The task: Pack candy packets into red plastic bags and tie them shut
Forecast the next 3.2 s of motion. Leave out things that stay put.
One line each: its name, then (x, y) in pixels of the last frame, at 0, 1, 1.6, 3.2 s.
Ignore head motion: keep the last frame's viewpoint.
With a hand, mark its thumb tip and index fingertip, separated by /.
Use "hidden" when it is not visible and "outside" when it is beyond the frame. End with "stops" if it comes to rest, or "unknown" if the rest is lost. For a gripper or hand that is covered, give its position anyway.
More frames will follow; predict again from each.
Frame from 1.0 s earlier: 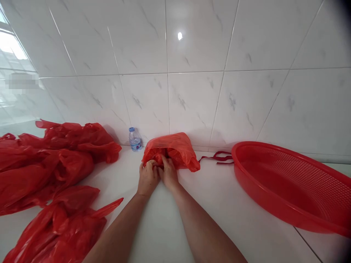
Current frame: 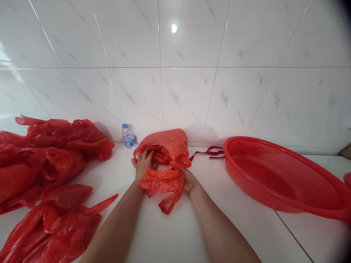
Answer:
red plastic bag: (171, 174) (197, 231) (229, 249) outside
left hand: (156, 162)/(153, 152) (182, 228)/(180, 219) (169, 225)/(163, 210) unknown

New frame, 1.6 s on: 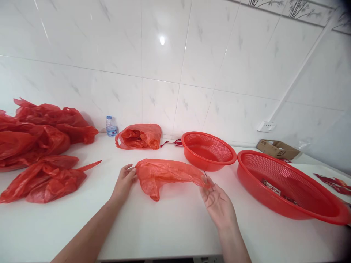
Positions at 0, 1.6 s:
red plastic bag: (166, 175) (168, 194)
left hand: (136, 168)/(134, 165) (132, 173)/(122, 186)
right hand: (212, 185)/(210, 178) (186, 201)/(185, 192)

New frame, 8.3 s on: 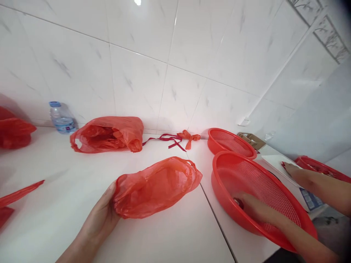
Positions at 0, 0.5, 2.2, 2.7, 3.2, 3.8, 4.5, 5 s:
red plastic bag: (156, 188) (160, 188) (152, 187) (153, 187) (154, 187) (149, 187) (153, 188) (156, 204)
handful of candy packets: hidden (222, 176) (160, 184) stops
handful of candy packets: hidden hidden hidden hidden (233, 190) (155, 183) (155, 183) hidden
left hand: (118, 183)/(127, 177) (121, 185)/(127, 174) (119, 185)/(126, 176) (120, 185)/(129, 176) (119, 185)/(129, 176) (116, 184)/(126, 176) (118, 186)/(121, 173) (100, 156)/(110, 133)

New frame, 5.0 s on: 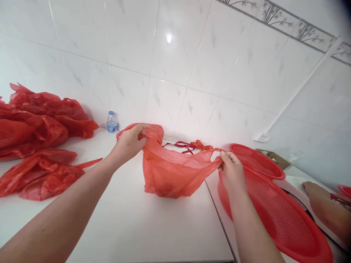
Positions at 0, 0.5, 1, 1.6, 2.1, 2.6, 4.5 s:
red plastic bag: (173, 172) (167, 191) (168, 185) (169, 160) (167, 163) (170, 168) (174, 172)
left hand: (145, 140)/(151, 129) (138, 169)/(136, 148) unknown
right hand: (222, 153)/(222, 159) (195, 185)/(203, 169) (178, 179)/(176, 172) (181, 154)/(180, 152) (182, 155)/(179, 154) (180, 155)/(176, 157) unknown

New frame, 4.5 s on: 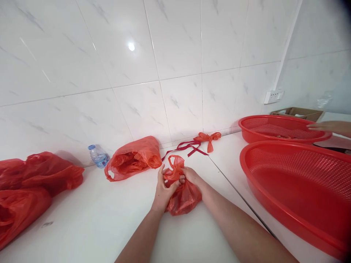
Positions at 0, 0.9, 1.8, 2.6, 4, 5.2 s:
red plastic bag: (182, 194) (181, 195) (181, 194) (181, 184) (20, 261) (20, 261)
left hand: (176, 179)/(167, 166) (177, 182)/(177, 181) (174, 183)/(171, 183) (181, 191)/(170, 168) (137, 176)/(134, 172) (149, 183)/(137, 170)

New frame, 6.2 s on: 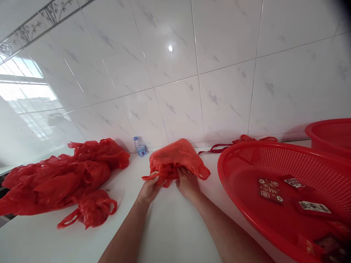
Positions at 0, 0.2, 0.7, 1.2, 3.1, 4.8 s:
red plastic bag: (163, 175) (167, 179) (175, 186) (180, 190) (186, 205) (185, 203)
left hand: (159, 175)/(163, 176) (161, 189)/(163, 190) (174, 195)/(170, 186) (171, 193)/(173, 194) (152, 185)/(157, 190) (139, 185)/(137, 178)
right hand: (178, 180)/(177, 168) (180, 176)/(180, 166) (188, 166)/(186, 168) (190, 188)/(194, 173) (211, 186)/(211, 189) (196, 203)/(200, 191)

